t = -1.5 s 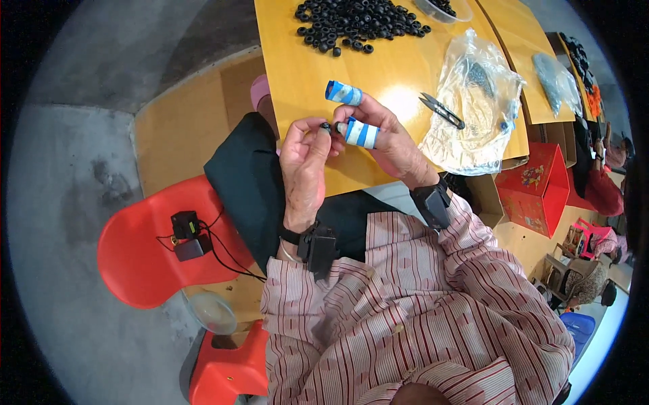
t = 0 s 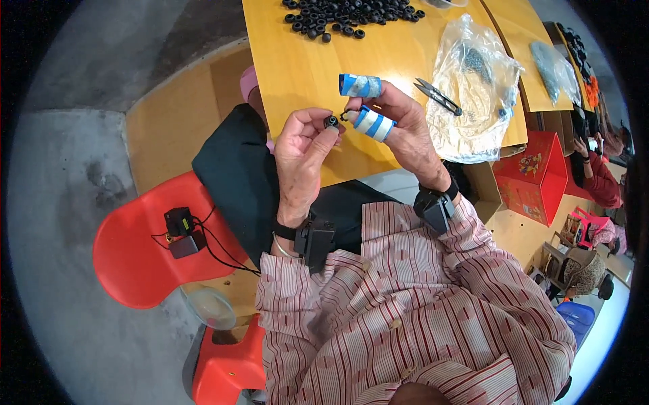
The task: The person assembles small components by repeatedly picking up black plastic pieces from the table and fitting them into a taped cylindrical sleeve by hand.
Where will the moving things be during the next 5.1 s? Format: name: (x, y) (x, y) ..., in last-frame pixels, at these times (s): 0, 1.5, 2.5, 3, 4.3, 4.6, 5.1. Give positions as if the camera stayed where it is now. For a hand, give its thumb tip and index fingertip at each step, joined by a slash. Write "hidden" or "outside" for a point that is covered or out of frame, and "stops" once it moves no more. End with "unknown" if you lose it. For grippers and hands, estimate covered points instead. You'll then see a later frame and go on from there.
black plastic barrel piece: (331, 122) (331, 121) (330, 125) (336, 128) (348, 132) (354, 130) (356, 135)
small black plastic plunger: (345, 116) (341, 125) (338, 136) (341, 140) (350, 141) (356, 138) (356, 143)
left hand: (334, 131)/(329, 113) (330, 129)/(329, 108) (333, 129)/(334, 114) (336, 132)/(325, 107) (335, 127)/(333, 105) (366, 163)/(346, 110) (377, 169)/(355, 111)
right hand: (356, 120)/(348, 87) (345, 134)/(342, 104) (345, 145)/(347, 109) (366, 140)/(347, 120) (348, 151)/(352, 126) (352, 150)/(357, 123) (351, 163)/(354, 129)

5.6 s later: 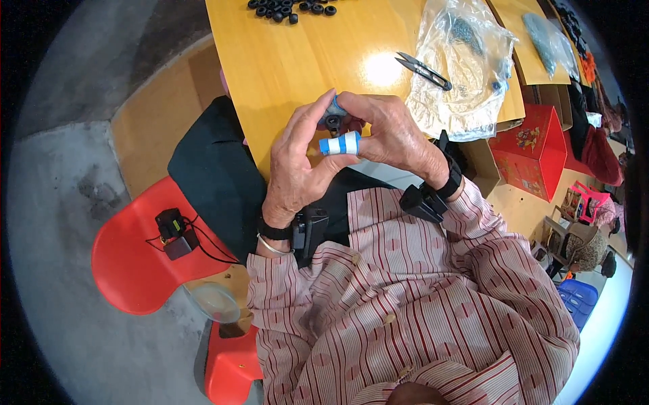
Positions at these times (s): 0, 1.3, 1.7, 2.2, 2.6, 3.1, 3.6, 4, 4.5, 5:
black plastic barrel piece: (333, 122) (330, 130) (328, 133) (322, 129) (326, 130) (331, 129) (337, 131) stops
small black plastic plunger: (335, 132) (331, 139) (329, 139) (331, 138) (333, 138) (335, 137) (339, 137) (339, 139) stops
left hand: (362, 157)/(332, 93) (320, 125)/(311, 101) (320, 127)/(309, 101) (321, 132)/(313, 107) (325, 131)/(319, 109) (353, 163)/(334, 105) (350, 159)/(335, 110) (355, 162)/(335, 109) stops
right hand: (334, 148)/(337, 113) (326, 157)/(327, 123) (321, 153)/(331, 129) (326, 148)/(322, 123) (329, 147)/(323, 123) (327, 153)/(326, 123) (327, 152)/(333, 127) (331, 154)/(336, 123) (330, 157)/(335, 130) (330, 154)/(337, 129)

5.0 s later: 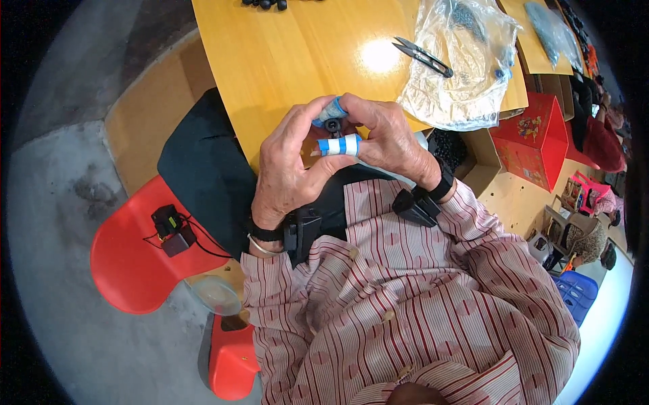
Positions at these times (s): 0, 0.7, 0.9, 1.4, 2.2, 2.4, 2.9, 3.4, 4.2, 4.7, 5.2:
black plastic barrel piece: hidden hidden hidden hidden outside outside outside (320, 66) (298, 119) (295, 111) (292, 110)
left hand: (355, 155)/(330, 101) (354, 152)/(334, 102) (353, 154)/(334, 105) (339, 140)/(327, 96) (324, 131)/(323, 107) (324, 127)/(323, 105) (325, 125)/(324, 104) (298, 109)/(297, 92) (293, 126)/(288, 109) (287, 116)/(282, 105) (284, 115)/(279, 105)
right hand: (324, 146)/(331, 119) (331, 146)/(339, 119) (335, 148)/(341, 123) (486, 89)/(488, 73) (521, 98)/(528, 85) (443, 44)/(444, 25) (337, 7)/outside (332, 71)/(310, 35) (406, 76)/(395, 53) (483, 83)/(484, 76) (473, 87)/(473, 70)

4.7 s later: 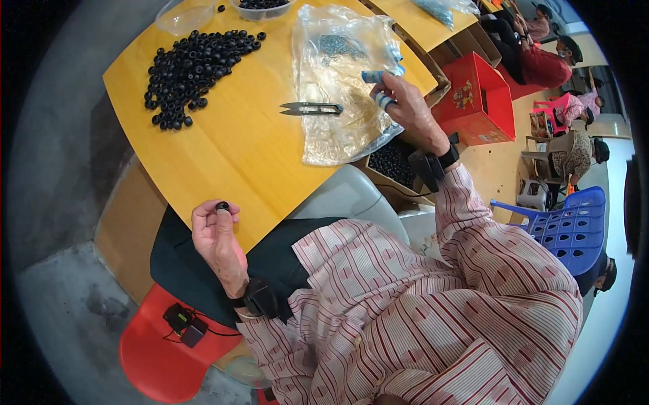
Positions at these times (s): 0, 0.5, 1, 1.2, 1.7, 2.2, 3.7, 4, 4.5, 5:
black plastic barrel piece: (222, 207) (220, 206) (223, 204) (225, 207) (231, 210) (227, 211) (240, 208) (241, 209) (242, 210) (208, 201)
tiny metal spring: hidden hidden hidden (309, 116) (242, 197) (238, 208) (251, 204) (251, 206) (253, 211) (223, 200)
left hand: (223, 210)/(218, 202) (221, 210)/(216, 202) (223, 211)/(217, 201) (231, 209)/(223, 197) (248, 210)/(236, 198) (244, 207)/(233, 202) (248, 206)/(245, 197) (249, 209)/(247, 201) (250, 213)/(248, 205) (222, 205)/(216, 197)
right hand: (379, 92)/(378, 85) (374, 101)/(366, 86) (358, 91)/(353, 77) (323, 119)/(305, 92) (267, 196)/(238, 183) (268, 208)/(237, 199) (253, 176)/(241, 168) (242, 91)/(226, 84) (234, 95)/(216, 84) (224, 133)/(211, 102)

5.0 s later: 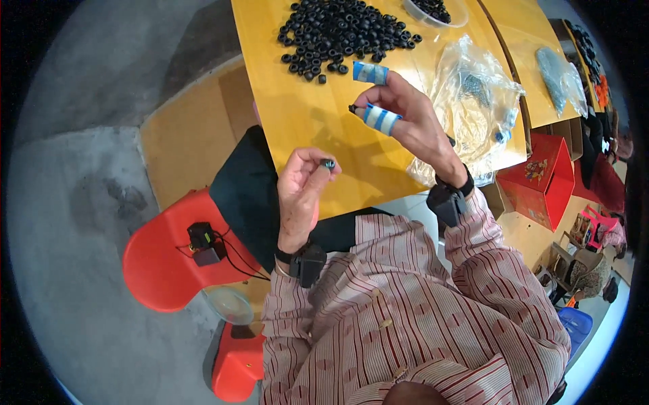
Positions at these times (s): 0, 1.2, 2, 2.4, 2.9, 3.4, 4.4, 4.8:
black plastic barrel piece: (328, 164) (325, 177) (325, 180) (322, 184) (322, 183) (324, 182) hidden hidden
small black plastic plunger: (353, 108) (332, 181) (332, 181) (331, 185) (330, 188) (331, 188) (339, 184) (342, 193)
left hand: (328, 168)/(324, 157) (326, 182)/(321, 168) (327, 188)/(320, 174) (322, 190)/(318, 177) (316, 187)/(319, 176) (315, 181)/(323, 174) (331, 173)/(336, 166) (337, 182)/(328, 162)
right hand: (364, 112)/(359, 74) (344, 184)/(332, 149) (343, 186)/(332, 148) (341, 189)/(330, 151) (348, 189)/(326, 154) (353, 197)/(337, 175) (360, 190)/(343, 165) (362, 199)/(346, 176)

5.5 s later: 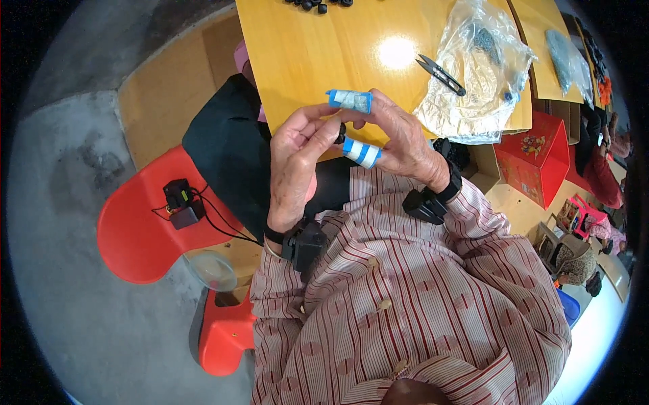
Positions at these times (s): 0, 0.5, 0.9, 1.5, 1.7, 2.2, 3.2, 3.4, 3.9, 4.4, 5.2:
black plastic barrel piece: (341, 130) (346, 132) (346, 133) (344, 132) (342, 131) (341, 132) (348, 137) (349, 138) (351, 140) (348, 153) (348, 153)
small black plastic plunger: (340, 140) (346, 142) (347, 141) (345, 144) (343, 143) (345, 143) (349, 146) (350, 147) (354, 149) (350, 161) (350, 162)
left hand: (332, 121)/(333, 105) (332, 121)/(338, 110) (341, 125)/(340, 112) (342, 129)/(339, 111) (340, 132)/(337, 115) (339, 132)/(331, 112) (345, 136)/(332, 112) (341, 137)/(338, 113) (344, 149)/(338, 117) (367, 189)/(349, 125) (364, 185)/(347, 126)
right hand: (348, 150)/(338, 102) (350, 155)/(341, 95) (350, 154)/(341, 104) (350, 152)/(344, 107) (356, 151)/(354, 124) (358, 151)/(358, 115) (352, 160)/(350, 134) (350, 162)/(349, 133) (351, 166)/(355, 133) (349, 177)/(355, 148) (353, 176)/(350, 144)

